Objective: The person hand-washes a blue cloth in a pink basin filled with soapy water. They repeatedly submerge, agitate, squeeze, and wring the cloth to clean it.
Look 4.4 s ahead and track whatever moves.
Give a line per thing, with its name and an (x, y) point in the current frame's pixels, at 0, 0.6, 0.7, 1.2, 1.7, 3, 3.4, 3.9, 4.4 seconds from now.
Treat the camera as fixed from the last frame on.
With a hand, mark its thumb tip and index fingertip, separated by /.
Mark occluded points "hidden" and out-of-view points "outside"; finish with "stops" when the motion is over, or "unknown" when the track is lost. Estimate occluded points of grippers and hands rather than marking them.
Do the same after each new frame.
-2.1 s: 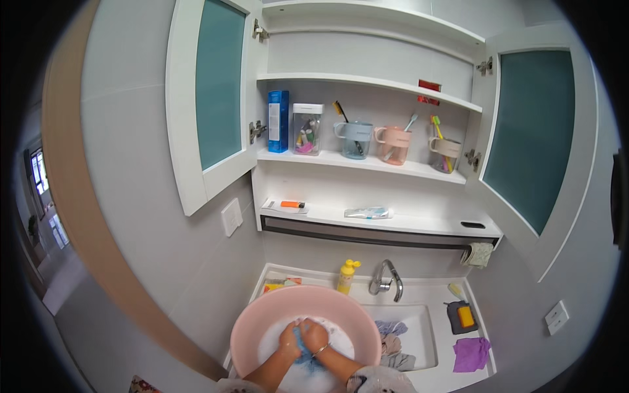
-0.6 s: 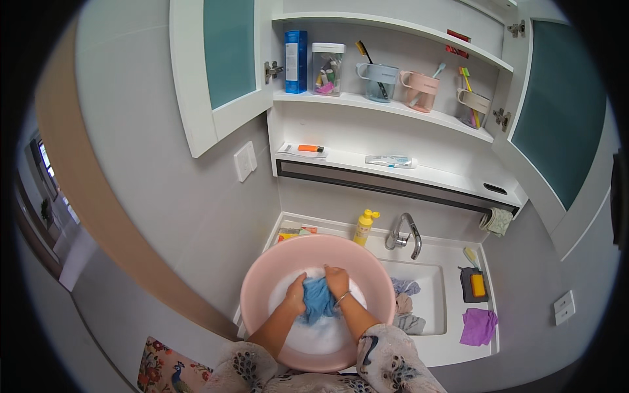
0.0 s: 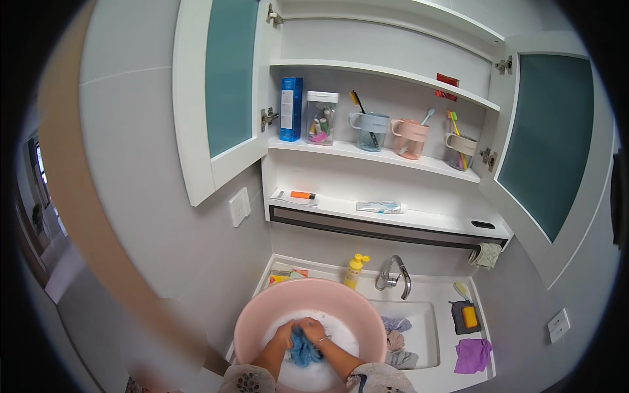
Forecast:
blue cloth: (304, 349) (309, 359) (317, 349) (304, 351) (309, 358) (307, 347) (315, 342) (307, 351) (313, 354)
left hand: (294, 322)/(300, 324) (296, 321)/(305, 324) (304, 324)/(316, 328) (297, 332)/(300, 332) (299, 326)/(312, 334) (296, 331)/(306, 335) (292, 316)/(297, 318) (299, 327)/(297, 324) (294, 333)/(305, 335)
right hand: (298, 322)/(297, 322) (299, 326)/(303, 331) (315, 318)/(318, 325) (303, 338)/(303, 339) (304, 337)/(310, 343) (292, 341)/(296, 345) (328, 314)/(333, 318) (306, 339)/(301, 339) (298, 341)/(301, 342)

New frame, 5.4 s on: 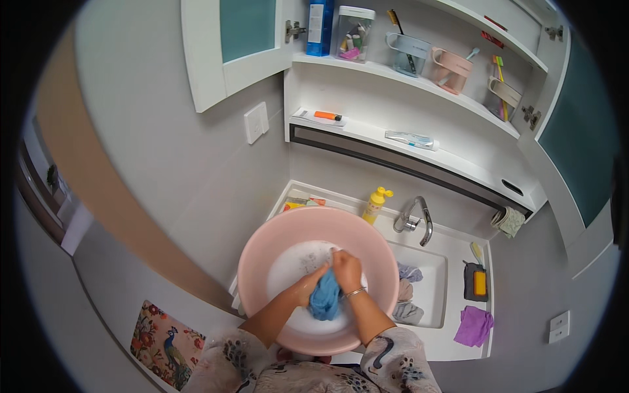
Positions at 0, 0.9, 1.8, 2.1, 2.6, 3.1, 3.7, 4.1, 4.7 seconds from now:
blue cloth: (325, 295) (325, 298) (308, 274) (310, 276) (322, 286) (305, 276) (327, 277) (317, 286) (321, 299)
left hand: (325, 266)/(334, 276) (312, 257)/(323, 264) (290, 243)/(296, 244) (291, 250)/(296, 252) (306, 251)/(322, 261) (300, 256)/(297, 247) (306, 256)/(303, 253) (304, 271)/(296, 265) (316, 257)/(326, 261)
right hand: (334, 254)/(336, 262) (318, 263)/(320, 268) (318, 279)/(318, 270) (316, 268)/(314, 253) (303, 271)/(310, 275) (316, 279)/(319, 280) (347, 250)/(341, 247) (333, 271)/(338, 270) (318, 259)/(319, 264)

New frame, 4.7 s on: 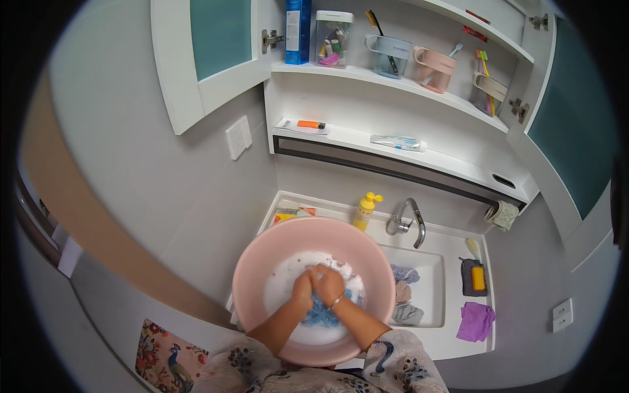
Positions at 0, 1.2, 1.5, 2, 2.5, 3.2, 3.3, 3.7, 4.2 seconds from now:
blue cloth: (319, 309) (322, 297) (323, 296) (305, 289) (319, 299) (310, 294) (311, 300) (320, 298) (314, 305)
left hand: (311, 267)/(321, 270) (303, 268)/(312, 271) (303, 269)/(319, 274) (284, 258)/(291, 258) (305, 267)/(316, 269) (299, 280)/(294, 277) (295, 288)/(291, 284) (303, 267)/(310, 270) (304, 264)/(317, 270)
right hand: (313, 270)/(315, 274) (299, 281)/(303, 283) (302, 280)/(304, 283) (317, 282)/(324, 283) (311, 265)/(315, 273) (319, 280)/(324, 276) (327, 290)/(329, 285) (311, 282)/(306, 279) (310, 273)/(317, 277)

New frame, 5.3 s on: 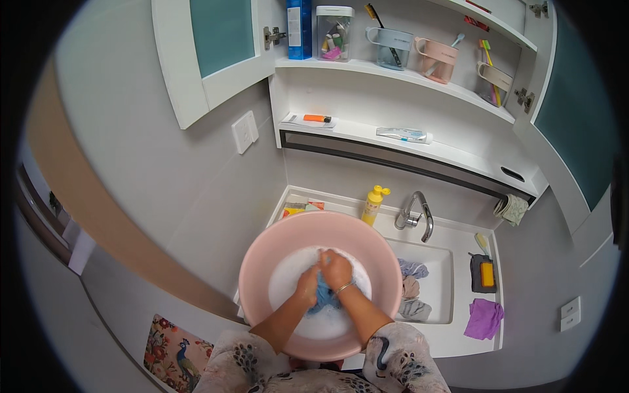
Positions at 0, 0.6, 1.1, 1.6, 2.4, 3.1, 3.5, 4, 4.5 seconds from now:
blue cloth: (323, 294) (315, 290) (311, 295) (303, 292) (318, 286) (313, 287) (319, 305) (314, 295) (317, 296)
left hand: (312, 262)/(321, 265) (303, 268)/(298, 268) (313, 279)/(305, 281) (293, 268)/(295, 267) (295, 269)/(290, 263) (306, 256)/(313, 257) (319, 258)/(328, 265) (304, 258)/(309, 258) (310, 255)/(317, 262)
right hand: (314, 259)/(318, 264) (327, 257)/(332, 269) (314, 274)/(317, 279) (339, 279)/(334, 280) (340, 268)/(347, 258) (324, 263)/(322, 256) (319, 262)/(321, 268) (318, 264)/(319, 265) (316, 265)/(323, 268)

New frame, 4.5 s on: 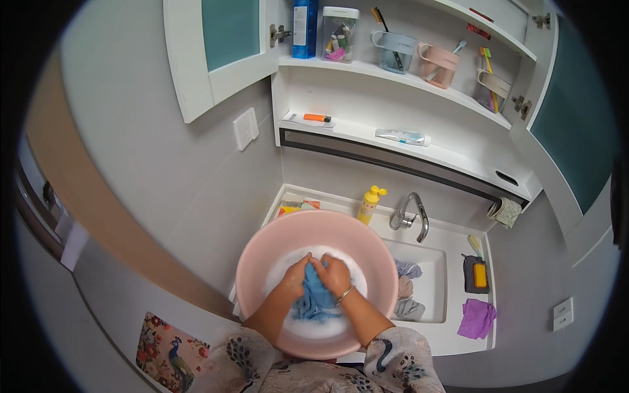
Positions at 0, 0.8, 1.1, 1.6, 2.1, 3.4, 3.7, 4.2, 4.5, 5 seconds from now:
left hand: (308, 253)/(315, 260) (302, 251)/(309, 254) (310, 257)/(319, 263) (305, 256)/(311, 258) (316, 266)/(317, 266) (297, 253)/(306, 258) (301, 251)/(308, 262) (305, 272)/(293, 266) (303, 263)/(301, 262) (305, 251)/(307, 261)
right hand: (314, 263)/(321, 266) (323, 270)/(318, 256) (317, 258)/(321, 266) (331, 253)/(329, 254) (307, 272)/(309, 278) (301, 271)/(304, 270) (302, 271)/(310, 277) (326, 261)/(331, 266) (317, 262)/(320, 263) (303, 262)/(308, 267)

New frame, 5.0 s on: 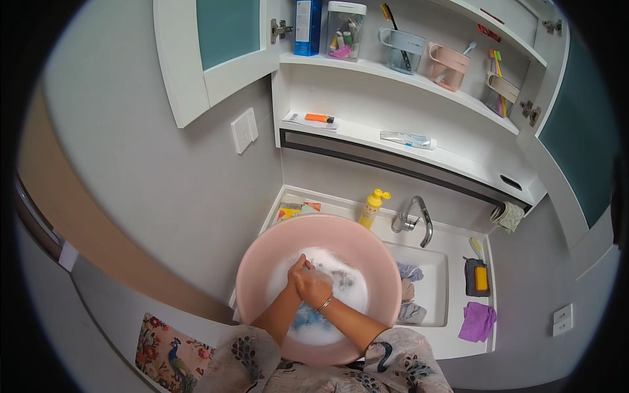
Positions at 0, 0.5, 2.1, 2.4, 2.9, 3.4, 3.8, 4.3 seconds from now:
blue cloth: (309, 310) (315, 292) (314, 294) (313, 293) (314, 304) (314, 289) (317, 299) (315, 289)
left hand: (305, 256)/(308, 266) (304, 258)/(308, 255) (311, 257)/(319, 262) (290, 259)/(299, 262) (307, 261)/(313, 268) (306, 271)/(303, 271) (307, 257)/(312, 261) (310, 260)/(315, 264)
right hand: (304, 268)/(309, 272) (317, 282)/(321, 275) (320, 256)/(324, 257) (300, 269)/(301, 269) (314, 261)/(316, 265) (321, 271)/(323, 265) (315, 258)/(317, 265) (332, 247)/(331, 255)

